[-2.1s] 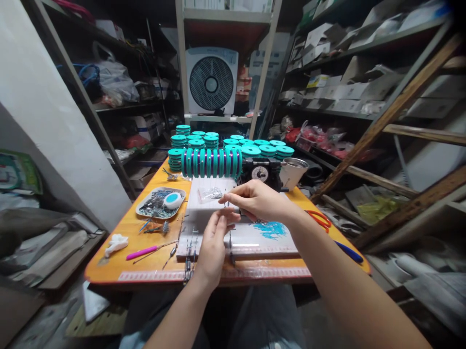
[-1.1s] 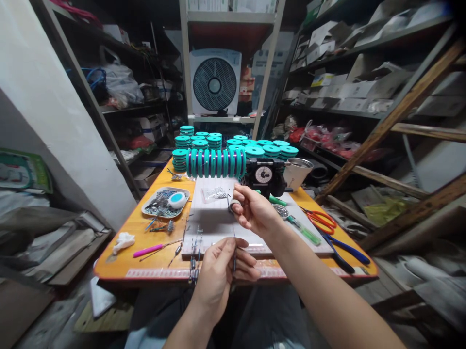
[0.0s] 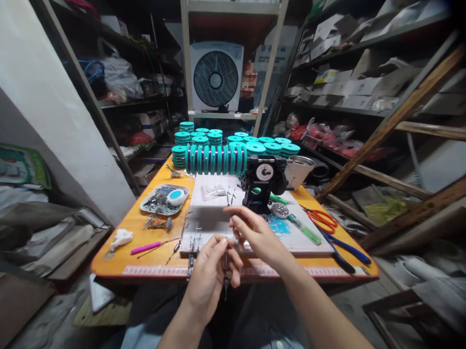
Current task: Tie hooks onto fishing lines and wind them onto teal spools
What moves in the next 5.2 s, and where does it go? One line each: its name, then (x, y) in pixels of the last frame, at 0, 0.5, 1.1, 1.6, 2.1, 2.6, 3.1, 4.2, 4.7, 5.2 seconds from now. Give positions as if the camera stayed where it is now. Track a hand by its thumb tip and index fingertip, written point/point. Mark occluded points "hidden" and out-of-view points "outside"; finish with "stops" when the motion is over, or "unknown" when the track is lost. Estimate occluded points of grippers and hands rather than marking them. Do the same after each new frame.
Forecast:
fishing line rig with dark sinker: (226, 277) (218, 263) (218, 263) (218, 263) (218, 263) (218, 263) (218, 263) (218, 263) hidden hidden
fishing line rig with dark sinker: hidden hidden (233, 244) (235, 321) (234, 332) (241, 259) (242, 295) (228, 302) (227, 277) (234, 273)
left hand: (227, 238)/(233, 245) (220, 254)/(215, 234) (234, 243)/(243, 267) (231, 282)/(245, 316) (231, 290)/(243, 329) (243, 226)/(252, 230) (241, 242)/(249, 262) (227, 282)/(243, 306) (228, 270)/(235, 285) (234, 271)/(244, 278)
right hand: (232, 219)/(225, 213) (230, 198)/(230, 207) (239, 204)/(239, 220) (244, 207)/(247, 221) (245, 207)/(247, 222) (241, 210)/(234, 216) (242, 199)/(247, 215) (242, 248)/(225, 248) (240, 239)/(223, 242) (242, 231)/(239, 249)

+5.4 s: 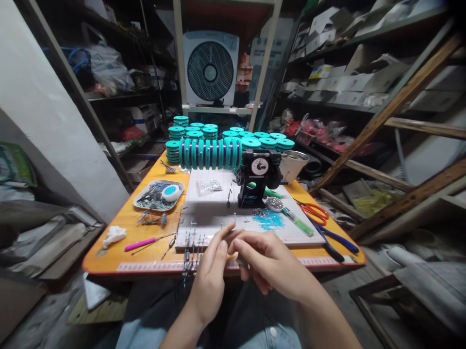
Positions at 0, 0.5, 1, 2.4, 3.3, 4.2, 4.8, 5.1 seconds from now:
fishing line rig with dark sinker: (228, 263) (225, 257) (230, 259) (229, 287) (237, 260) (233, 254) (233, 261) (233, 267)
left hand: (226, 239)/(232, 224) (237, 209)/(248, 217) (230, 225)/(245, 239) (232, 246)/(228, 251) (229, 230)/(237, 221) (236, 214)/(245, 229) (233, 237)/(247, 247) (233, 239)/(244, 252)
right hand: (235, 242)/(232, 259) (253, 182)/(236, 184) (236, 181)/(242, 192) (229, 234)/(224, 238) (236, 230)/(229, 238) (236, 171)/(243, 184) (235, 171)/(241, 185) (234, 173)/(239, 187)

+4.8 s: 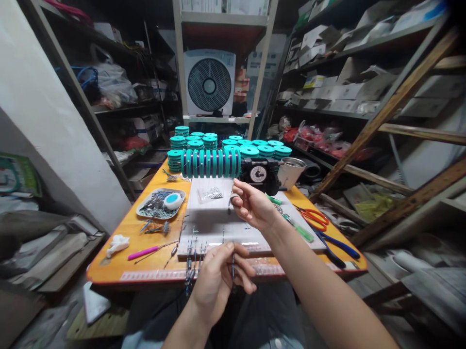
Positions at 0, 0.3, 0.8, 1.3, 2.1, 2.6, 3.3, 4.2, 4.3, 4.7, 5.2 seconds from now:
fishing line rig with dark sinker: (234, 269) (234, 274) (221, 259) (217, 259) (223, 268) (228, 275) stops
fishing line rig with dark sinker: hidden hidden hidden hidden (235, 237) (237, 248) (239, 265) (246, 322) (246, 322) (245, 244) (244, 255)
left hand: (234, 245)/(247, 254) (234, 246)/(245, 259) (226, 259)/(225, 239) (221, 271)/(220, 246) (236, 241)/(241, 261) (223, 246)/(233, 269) (237, 252)/(250, 272) (238, 292)/(253, 328) (239, 293)/(254, 329) (243, 258)/(253, 244) (243, 239)/(250, 258)
right hand: (234, 180)/(240, 193) (233, 182)/(238, 195) (237, 199)/(233, 189) (230, 197)/(228, 206) (247, 199)/(246, 217) (249, 269)/(244, 243) (241, 216)/(236, 233) (244, 215)/(242, 231) (244, 216)/(242, 232) (243, 216)/(234, 227) (248, 199)/(246, 214)

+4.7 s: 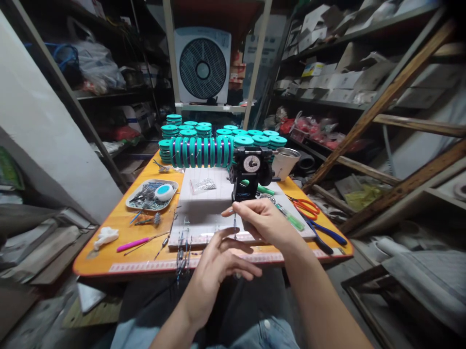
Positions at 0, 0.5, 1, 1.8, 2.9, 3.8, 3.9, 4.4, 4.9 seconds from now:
fishing line rig with dark sinker: (235, 233) (235, 244) (230, 278) (224, 288) (218, 268) (224, 260) (222, 264) (222, 283) (222, 282)
left hand: (233, 247)/(244, 233) (234, 229)/(241, 247) (230, 254)/(239, 276) (227, 265)/(239, 277) (235, 203)/(244, 214) (224, 238)/(239, 249) (222, 240)/(237, 245) (223, 249)/(225, 253) (222, 247)/(227, 248)
right hand: (234, 205)/(225, 217) (240, 188)/(238, 203) (236, 188)/(241, 203) (235, 226)/(219, 233) (256, 184)/(246, 189) (231, 173)/(235, 183) (230, 176)/(225, 184) (220, 239)/(221, 245) (226, 230)/(220, 243)

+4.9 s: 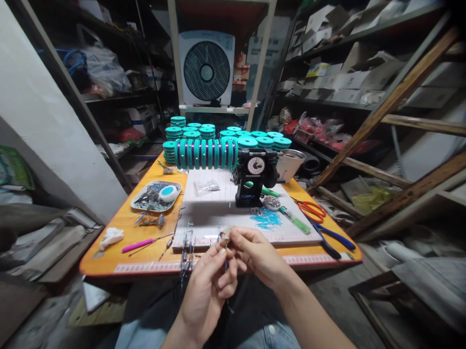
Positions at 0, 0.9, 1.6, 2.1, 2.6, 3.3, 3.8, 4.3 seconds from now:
fishing line rig with dark sinker: (227, 286) (224, 266) (231, 258) (231, 266) (230, 271) (228, 283) (227, 283) (236, 290)
left hand: (227, 250)/(231, 251) (242, 197)/(247, 212) (234, 226)/(245, 240) (229, 235)/(243, 240) (232, 242)/(238, 248) (226, 258)/(242, 263) (228, 267)/(250, 277) (241, 291)/(253, 291)
right hand: (230, 233)/(224, 246) (246, 182)/(229, 187) (237, 172)/(245, 188) (236, 189)/(223, 200) (228, 228)/(228, 235) (246, 246)/(240, 251) (242, 251)/(235, 255) (235, 276)/(233, 284)

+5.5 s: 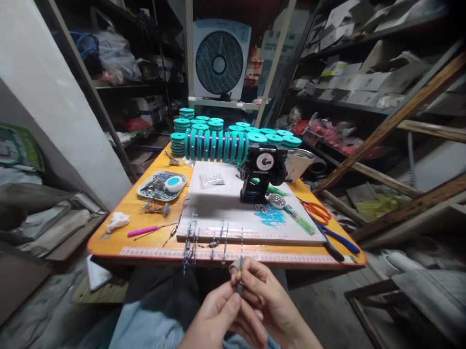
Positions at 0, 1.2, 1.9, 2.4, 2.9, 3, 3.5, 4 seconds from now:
fishing line rig with dark sinker: (240, 287) (242, 286) (241, 288) (242, 290) (243, 270) (243, 266) (244, 243) (240, 236)
left hand: (244, 292)/(258, 307) (246, 292)/(253, 305) (245, 295)/(255, 306) (246, 298)/(252, 310) (242, 285)/(243, 280) (237, 269)/(240, 257) (244, 245)/(251, 259) (240, 238)/(239, 246)
right hand: (242, 273)/(243, 283) (243, 255)/(244, 263) (242, 244)/(243, 253) (245, 253)/(246, 262) (246, 255)/(240, 262) (245, 260)/(237, 261) (268, 214)/(249, 210) (248, 199)/(254, 223)

